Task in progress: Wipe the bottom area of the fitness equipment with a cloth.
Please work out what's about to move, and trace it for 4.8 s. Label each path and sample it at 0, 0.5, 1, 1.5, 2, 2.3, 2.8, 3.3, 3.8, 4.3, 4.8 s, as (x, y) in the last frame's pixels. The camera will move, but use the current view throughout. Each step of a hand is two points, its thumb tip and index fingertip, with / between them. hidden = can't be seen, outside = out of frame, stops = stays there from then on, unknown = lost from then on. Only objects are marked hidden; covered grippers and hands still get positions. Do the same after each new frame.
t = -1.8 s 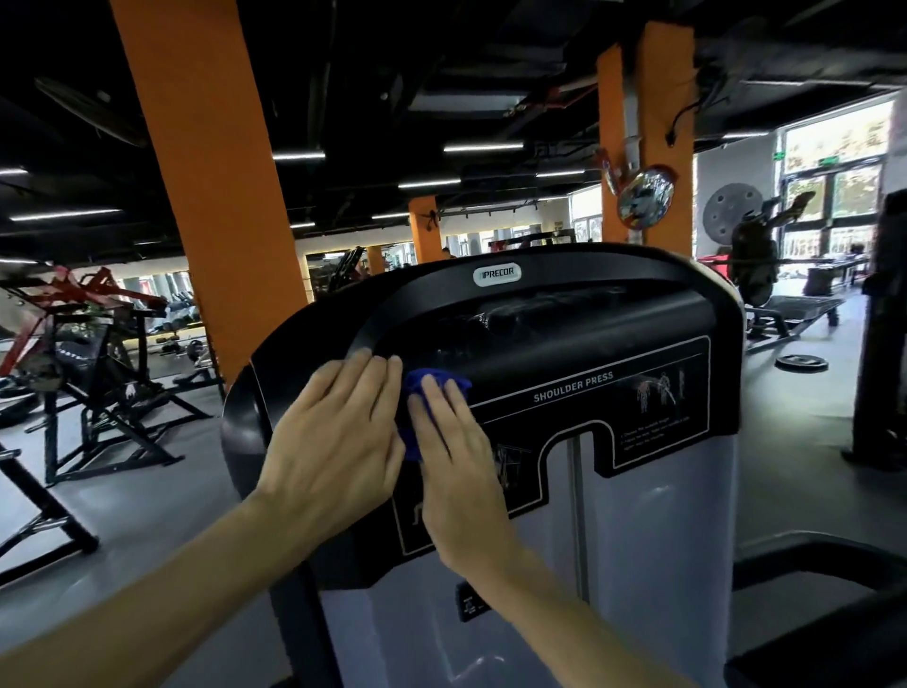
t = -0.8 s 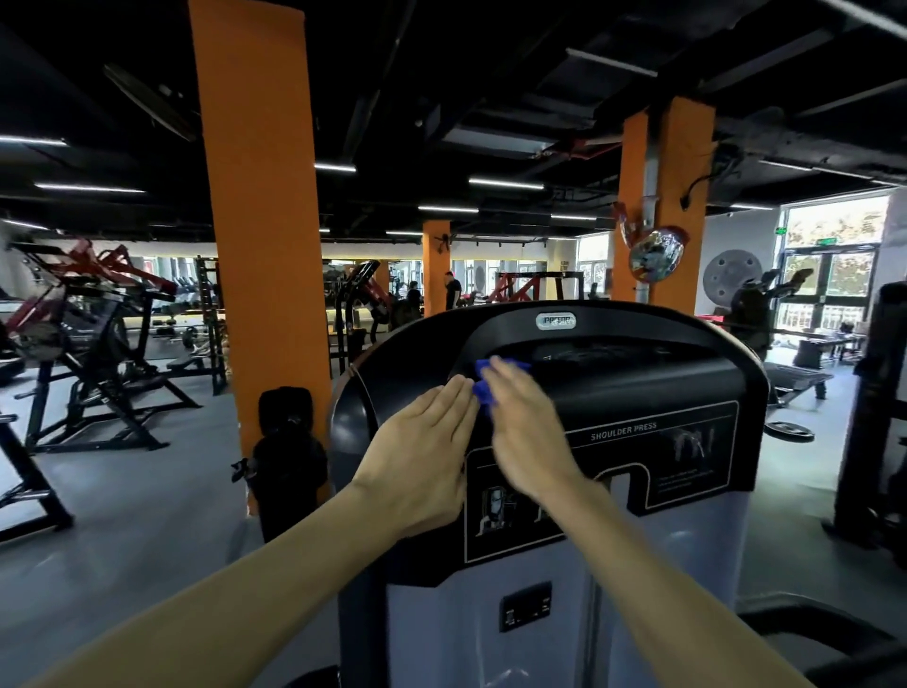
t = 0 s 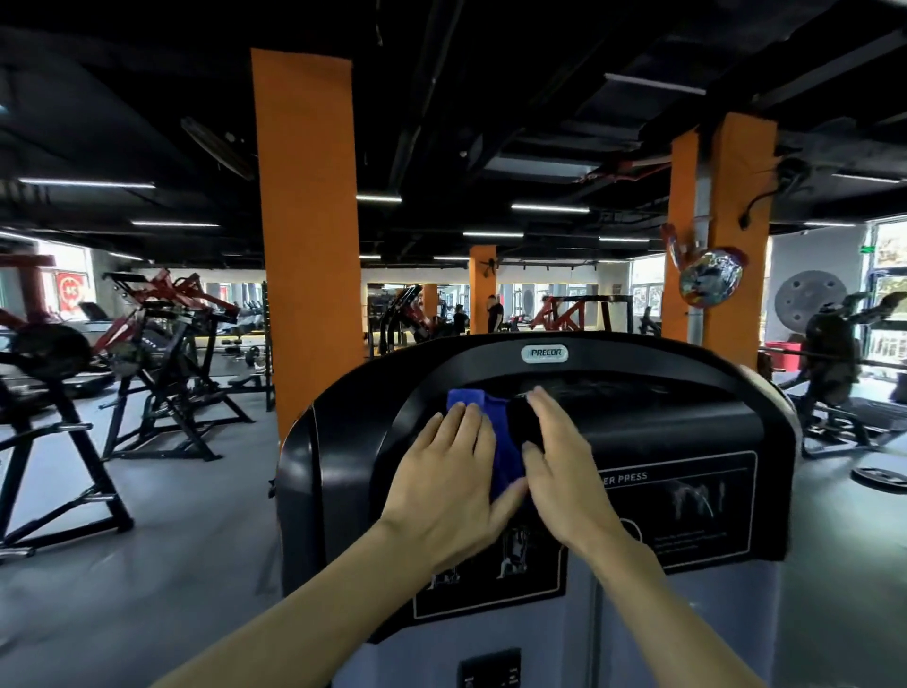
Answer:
blue cloth: (486, 433) (501, 423) (460, 435) (541, 426) (582, 420) (557, 433) (614, 424) (509, 392) (471, 391) (495, 407) (545, 368)
left hand: (519, 471)/(480, 417) (496, 410)/(479, 407) (460, 440)/(435, 411) (541, 416)/(540, 384) (583, 402)/(559, 413) (555, 440)/(539, 396) (615, 427)/(606, 372) (527, 492)/(483, 385) (499, 489)/(458, 397) (505, 482)/(458, 402) (596, 461)/(539, 371)
right hand: (529, 440)/(531, 388) (564, 454)/(579, 413) (565, 454)/(580, 413) (565, 458)/(604, 414) (573, 464)/(612, 415) (576, 473)/(623, 415) (636, 460)/(648, 417) (493, 412)/(498, 387) (472, 411)/(468, 391) (491, 442)/(490, 406) (551, 374)/(551, 390)

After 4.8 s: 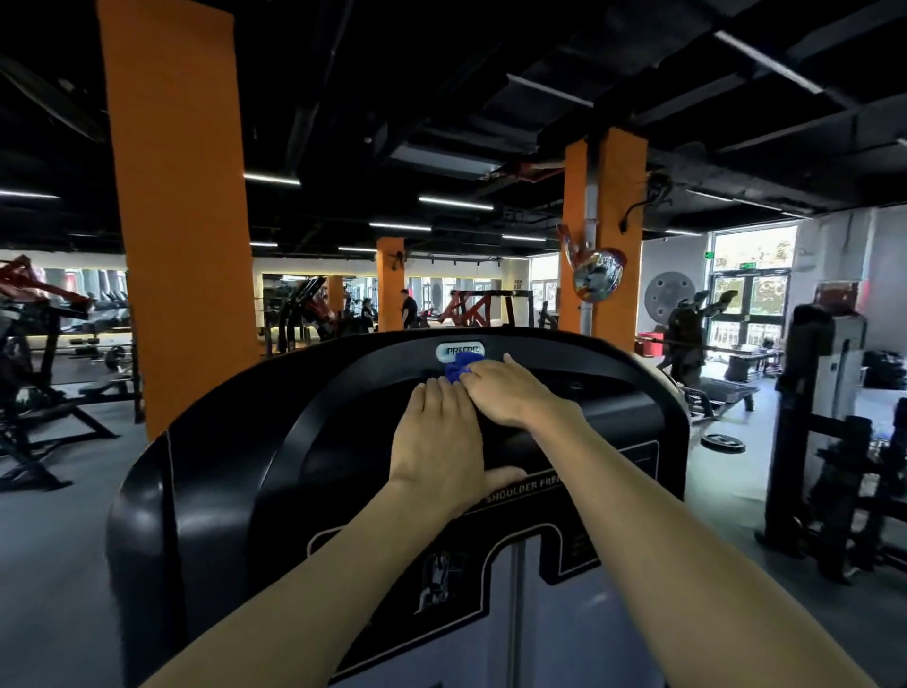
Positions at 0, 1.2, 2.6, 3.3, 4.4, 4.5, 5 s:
blue cloth: (463, 366) (609, 393) (566, 408) (600, 424) (646, 449) (594, 463) (590, 483)
left hand: (521, 466)/(459, 371) (531, 494)/(471, 377) (526, 495)/(483, 409) (556, 528)/(544, 391) (553, 536)/(555, 401) (555, 536)/(556, 401) (561, 534)/(556, 399)
right hand: (471, 373)/(470, 390) (604, 397)/(604, 385) (575, 438)/(576, 395) (610, 426)/(605, 395) (630, 492)/(647, 440) (590, 504)/(588, 462) (596, 523)/(588, 479)

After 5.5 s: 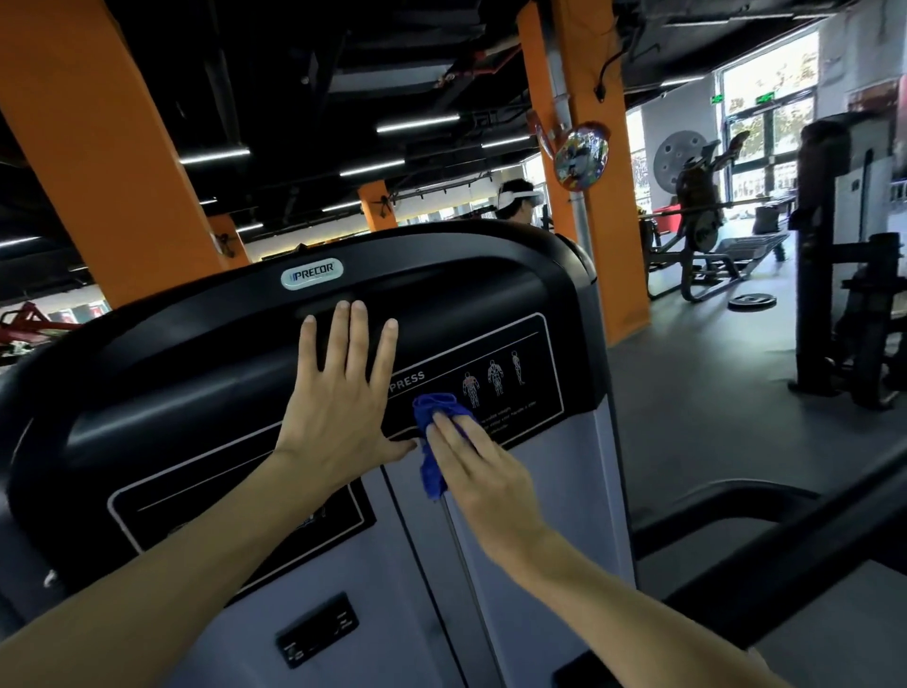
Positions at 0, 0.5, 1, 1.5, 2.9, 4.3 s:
blue cloth: (438, 436) (547, 340) (547, 425) (524, 337) (464, 399) (237, 441)
left hand: (429, 436)/(381, 312) (433, 431)/(380, 311) (433, 432)/(379, 312) (431, 432)/(378, 314) (430, 429)/(379, 310) (198, 557)/(140, 415)
right hand: (457, 471)/(436, 427) (547, 392)/(547, 323) (582, 484)/(552, 425) (555, 363)/(526, 325) (473, 410)/(459, 402) (252, 485)/(213, 455)

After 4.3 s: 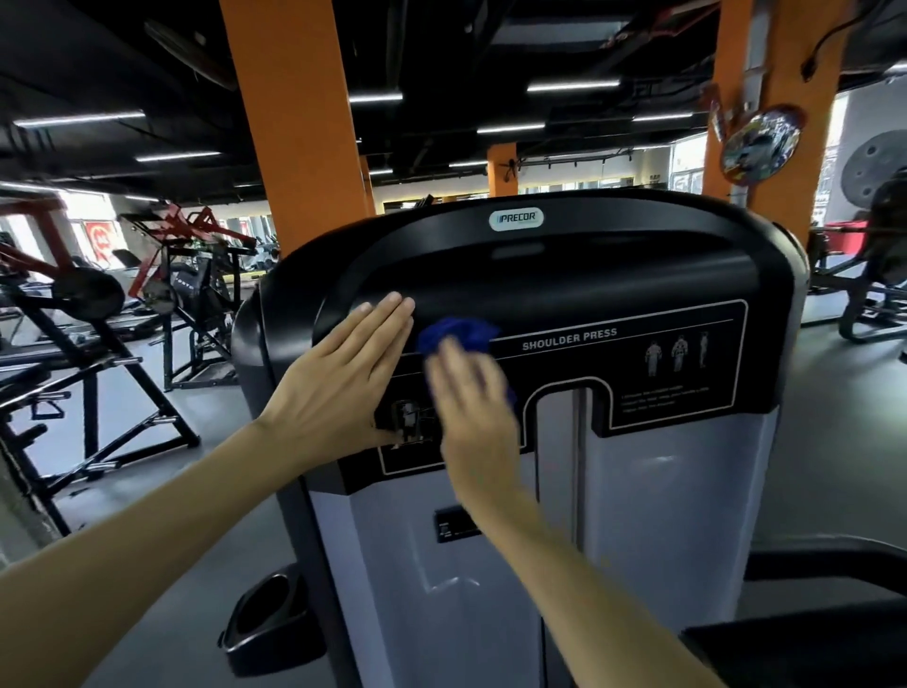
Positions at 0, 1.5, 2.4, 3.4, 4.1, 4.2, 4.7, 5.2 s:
blue cloth: (458, 348) (379, 445) (372, 420) (324, 378) (347, 521) (351, 536) (355, 536) (352, 511)
left hand: (410, 430)/(401, 306) (343, 475)/(363, 345) (304, 437)/(340, 331) (229, 436)/(252, 373) (242, 447)/(281, 394) (243, 458)/(280, 405) (234, 496)/(286, 441) (274, 494)/(319, 441)
right hand: (462, 386)/(438, 353) (384, 477)/(369, 436) (355, 440)/(366, 409) (335, 411)/(307, 387) (375, 580)/(338, 519) (370, 614)/(344, 529) (356, 537)/(368, 548) (322, 527)/(339, 527)

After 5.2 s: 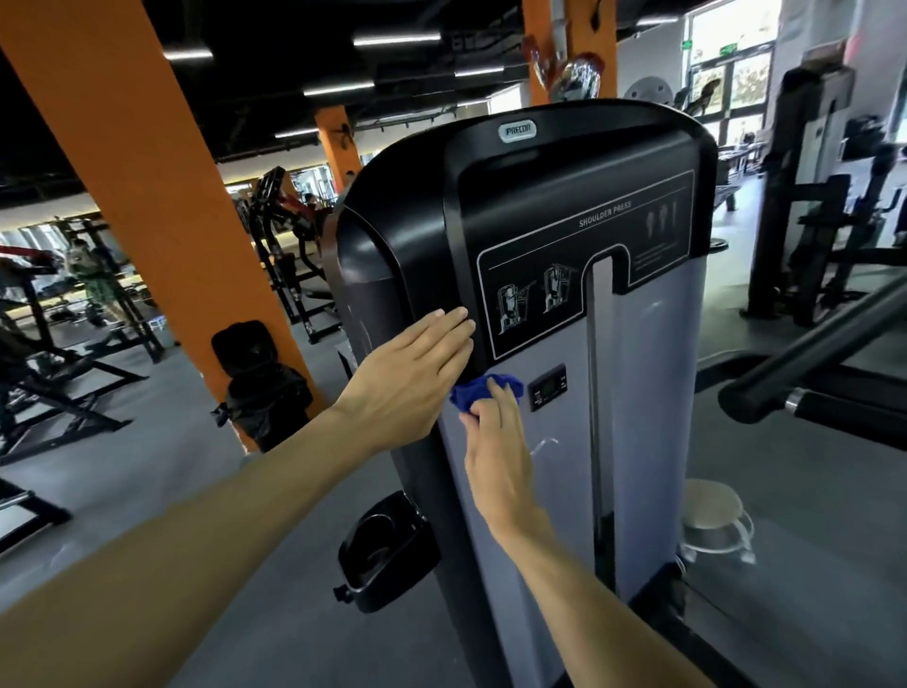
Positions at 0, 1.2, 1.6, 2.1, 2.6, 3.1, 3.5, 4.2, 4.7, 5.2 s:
blue cloth: (483, 393) (493, 430) (507, 416) (562, 347) (569, 342) (559, 330) (582, 352) (574, 328) (585, 335) (496, 395)
left hand: (446, 381)/(466, 327) (484, 371)/(499, 321) (505, 350)/(530, 304) (515, 349)/(543, 306) (512, 355)/(534, 311) (517, 357)/(531, 313) (517, 357)/(531, 311) (515, 354)/(528, 309) (516, 356)/(527, 314) (465, 390)/(490, 348)
right hand: (465, 413)/(472, 413) (485, 439)/(497, 409) (497, 429)/(511, 390) (559, 350)/(575, 327) (566, 358)/(571, 321) (561, 350)/(566, 316) (580, 368)/(596, 340) (582, 348)/(583, 316) (580, 345)/(572, 331) (481, 426)/(479, 398)

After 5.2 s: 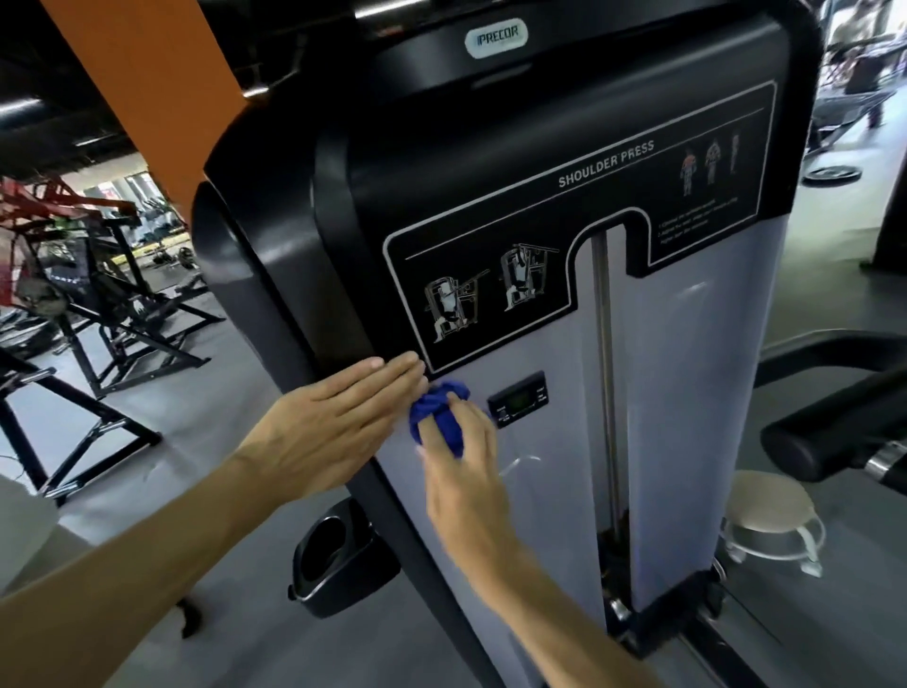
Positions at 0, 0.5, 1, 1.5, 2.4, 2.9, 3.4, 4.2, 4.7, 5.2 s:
blue cloth: (439, 414) (429, 426) (441, 477) (462, 505) (512, 433) (565, 416) (559, 414) (489, 475) (438, 492) (432, 494)
left hand: (384, 416)/(418, 363) (359, 433)/(401, 384) (391, 438)/(400, 386) (414, 467)/(408, 423) (459, 508)/(437, 473) (476, 504)/(465, 463) (473, 500)/(451, 466) (446, 526)/(424, 489) (399, 519)/(409, 498) (394, 529)/(398, 497)
right hand: (417, 453)/(413, 420) (412, 468)/(410, 415) (431, 503)/(416, 485) (464, 511)/(457, 488) (524, 437)/(505, 431) (563, 433)/(547, 420) (561, 423)/(550, 408) (495, 481)/(486, 468) (449, 497)/(434, 482) (440, 506)/(422, 488)

